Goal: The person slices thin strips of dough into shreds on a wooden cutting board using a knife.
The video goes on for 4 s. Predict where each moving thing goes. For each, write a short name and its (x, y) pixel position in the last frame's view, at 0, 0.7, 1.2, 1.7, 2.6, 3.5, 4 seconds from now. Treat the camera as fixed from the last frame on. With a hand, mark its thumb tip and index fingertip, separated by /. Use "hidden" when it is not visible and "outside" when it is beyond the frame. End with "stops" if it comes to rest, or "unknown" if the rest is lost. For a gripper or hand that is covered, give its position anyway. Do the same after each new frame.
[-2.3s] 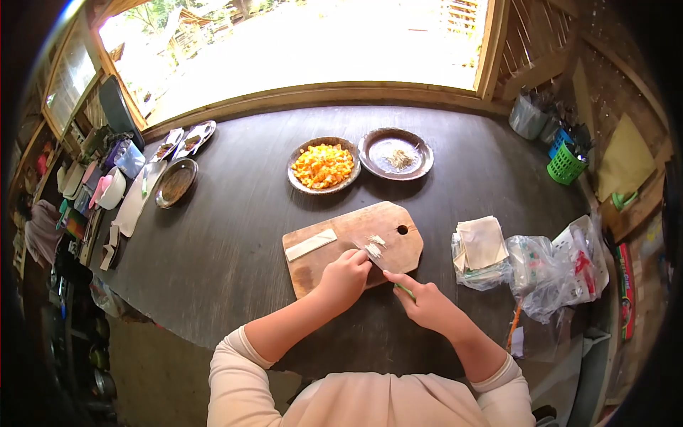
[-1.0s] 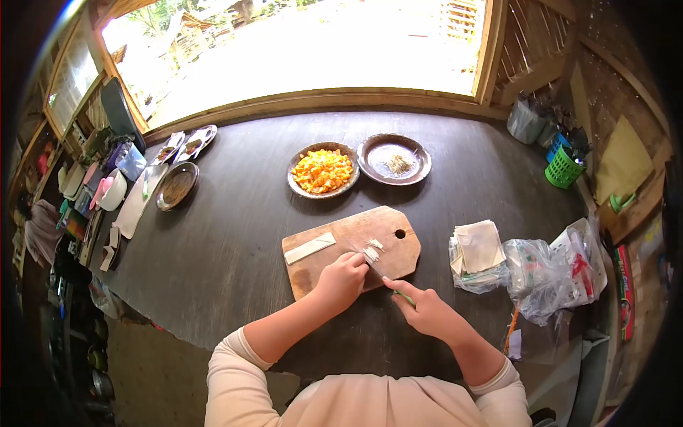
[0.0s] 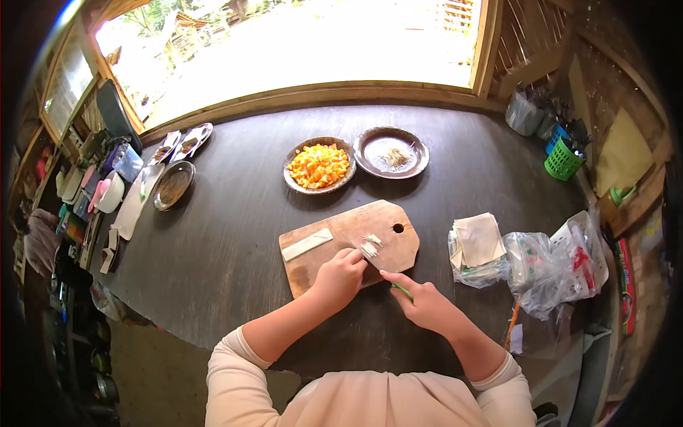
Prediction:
green-handled kitchen knife: (379, 269) (378, 269) (379, 269) (378, 270) (376, 267) (374, 285) (379, 279)
left hand: (358, 272)/(361, 266) (359, 273)/(361, 266) (359, 273)/(360, 268) (359, 273)/(359, 268) (357, 272)/(363, 262) (354, 289)/(361, 278) (351, 291)/(363, 276)
right hand: (394, 290)/(385, 271) (393, 290)/(384, 268) (394, 291)/(385, 269) (392, 290)/(383, 268) (394, 286)/(381, 267) (392, 306)/(380, 287) (394, 300)/(384, 279)

